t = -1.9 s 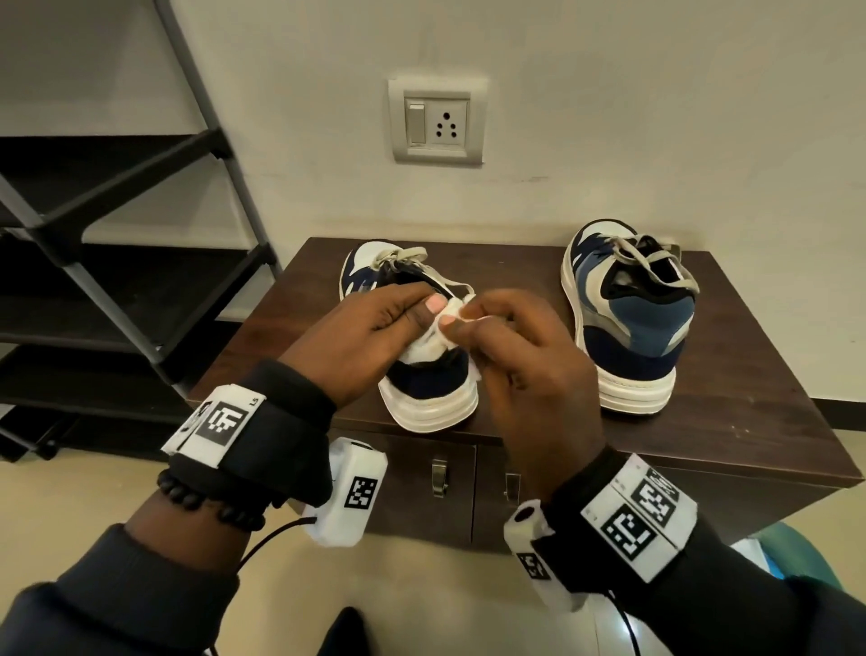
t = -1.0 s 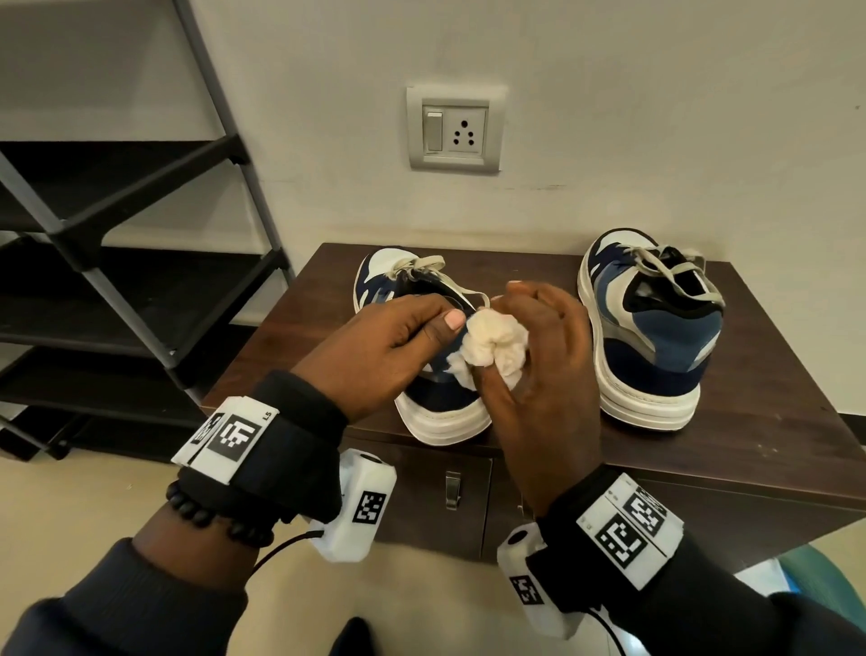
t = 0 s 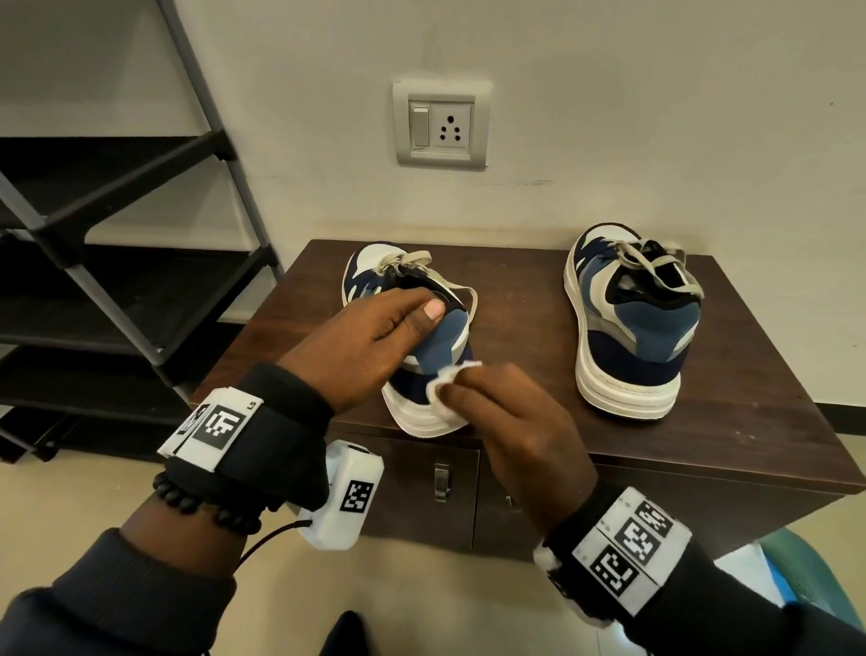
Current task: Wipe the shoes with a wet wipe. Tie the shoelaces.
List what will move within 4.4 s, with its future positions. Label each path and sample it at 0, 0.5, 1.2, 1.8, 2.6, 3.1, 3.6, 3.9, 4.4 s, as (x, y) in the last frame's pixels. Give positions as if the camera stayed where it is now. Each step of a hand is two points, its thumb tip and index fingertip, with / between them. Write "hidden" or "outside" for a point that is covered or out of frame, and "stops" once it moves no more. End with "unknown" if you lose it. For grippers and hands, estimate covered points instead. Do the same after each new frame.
crumpled white wet wipe: (448, 388) (455, 437) (430, 387) (538, 347) (792, 568) hidden hidden hidden hidden
blue and white sneaker: (414, 344) (416, 341) (416, 331) (432, 332) (415, 305) stops
left hand: (436, 305)/(447, 323) (458, 323)/(456, 318) (415, 285)/(439, 314) (456, 313)/(448, 314) (588, 391)/(579, 389) (579, 395)/(571, 390) (576, 384)/(569, 377) (591, 354)/(616, 299) (631, 353)/(666, 267)
right hand: (461, 411)/(445, 384) (470, 462)/(446, 445) (442, 418)/(423, 396) (597, 371)/(565, 327) (797, 591)/(816, 577) unknown

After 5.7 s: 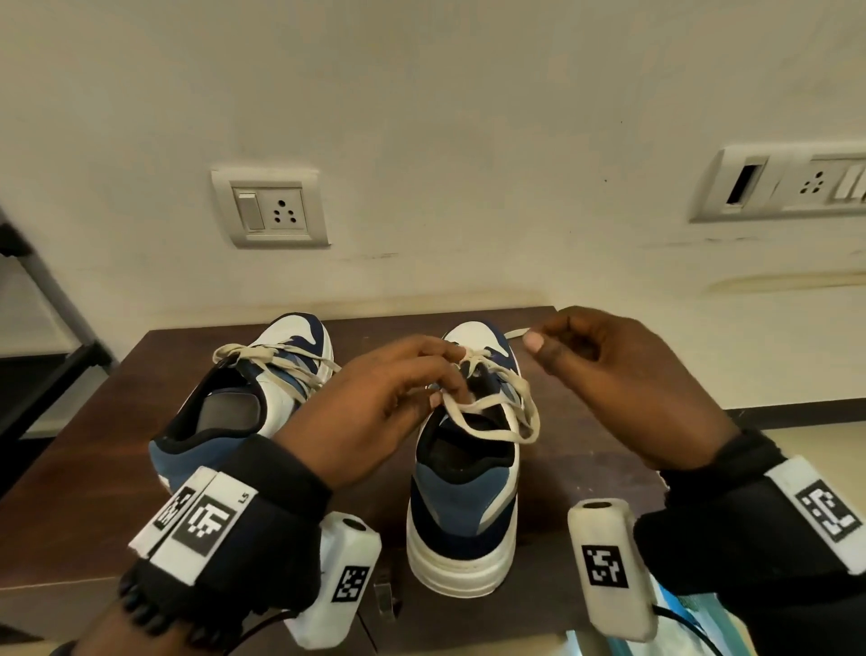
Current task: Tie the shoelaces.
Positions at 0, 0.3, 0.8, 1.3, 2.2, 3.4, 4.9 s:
flat cream shoelace: (492, 392) (474, 371) (471, 357) (481, 368) (483, 366) (462, 354) (464, 368)
left hand: (440, 396)/(476, 386) (435, 360)/(439, 345) (423, 314)/(422, 296) (466, 365)/(470, 336) (460, 354)/(451, 350) (405, 332)/(395, 323) (423, 379)/(438, 378)
right hand: (530, 336)/(525, 344) (512, 392)/(507, 398) (555, 280)/(537, 278) (520, 292)/(512, 296) (538, 311)/(531, 300) (599, 90)/(607, 86) (492, 369)/(490, 374)

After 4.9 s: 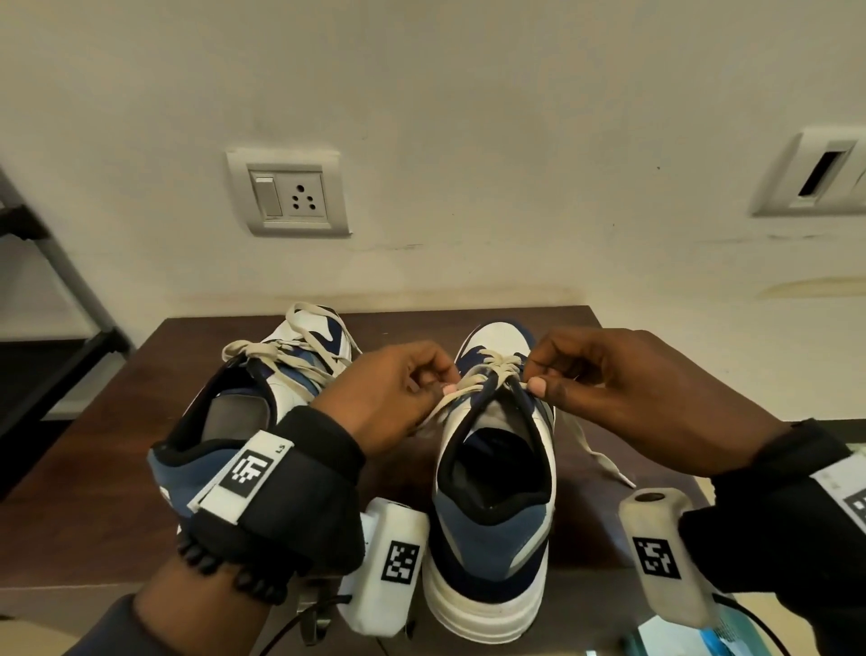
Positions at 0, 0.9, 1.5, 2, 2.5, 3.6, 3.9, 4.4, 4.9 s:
left hand: (448, 387)/(464, 386) (398, 293)/(402, 243) (481, 371)/(499, 364) (482, 366)/(475, 379) (485, 372)/(494, 371) (457, 331)/(480, 312) (445, 314)/(479, 322) (468, 328)/(476, 323) (481, 339)/(482, 347)
right hand: (528, 383)/(525, 388) (544, 369)/(539, 379) (539, 392)/(544, 390) (526, 375)/(530, 379) (524, 390)/(528, 391) (531, 376)/(532, 378) (533, 382)/(531, 388) (549, 375)/(551, 391) (583, 403)/(596, 408)

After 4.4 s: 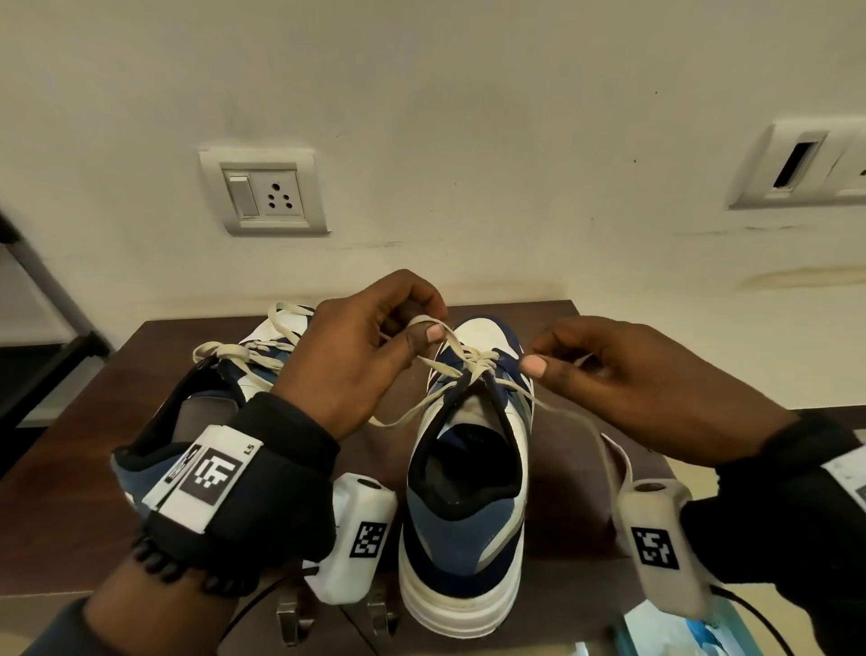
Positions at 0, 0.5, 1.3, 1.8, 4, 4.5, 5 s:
left hand: (440, 325)/(447, 319) (453, 335)/(454, 343) (465, 369)/(452, 355) (454, 359)/(447, 364) unknown
right hand: (519, 370)/(522, 385) (556, 396)/(568, 401) (550, 371)/(547, 375) (539, 361)/(536, 374) (652, 316)/(664, 332) (534, 376)/(522, 382) (532, 329)/(519, 337)

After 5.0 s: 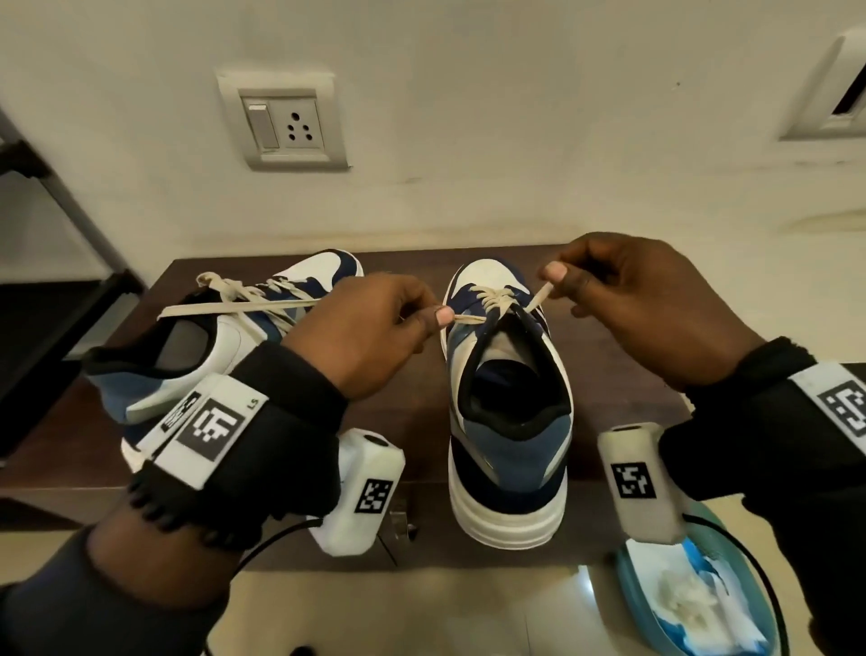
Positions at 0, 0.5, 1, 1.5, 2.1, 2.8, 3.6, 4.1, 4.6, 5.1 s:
flat cream shoelace: (495, 306) (495, 303) (497, 305) (497, 288) (488, 239) (423, 153) (480, 162) (475, 169) (487, 191) (475, 254)
left hand: (449, 305)/(442, 324) (307, 217)/(312, 202) (434, 321)/(427, 323) (320, 98)/(281, 59) outside outside (364, 54)/(388, 108) (468, 82)/(499, 86) (463, 78)/(455, 86) (446, 64)/(408, 148)
right hand: (556, 257)/(542, 267) (645, 217)/(629, 186) (551, 329)/(550, 331) (635, 156)/(626, 140) outside outside/(323, 51) outside/(418, 16) outside/(422, 25) (498, 54)/(494, 104) (434, 179)/(448, 203)

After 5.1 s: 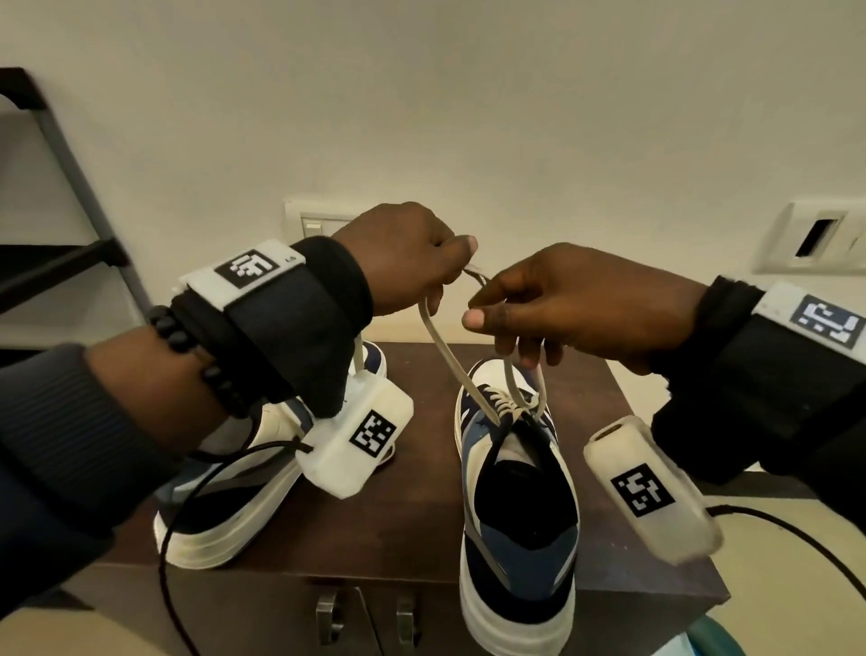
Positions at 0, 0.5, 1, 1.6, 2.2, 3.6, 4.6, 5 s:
flat cream shoelace: (494, 376) (496, 369) (490, 338) (508, 398) (505, 405) (516, 410) (524, 409) (514, 408)
left hand: (477, 232)/(444, 290) (486, 251)/(454, 309) (441, 282)/(419, 315) (441, 392)/(444, 371) (479, 417)/(477, 410) (489, 423)/(496, 415) (514, 399)/(493, 409) (479, 387)/(466, 413)
right hand: (465, 318)/(473, 332) (477, 294)/(490, 303) (591, 172)/(592, 219) (604, 331)/(616, 350) (526, 400)/(526, 398) (561, 394)/(545, 399) (543, 399)/(551, 410) (560, 399)/(560, 415)

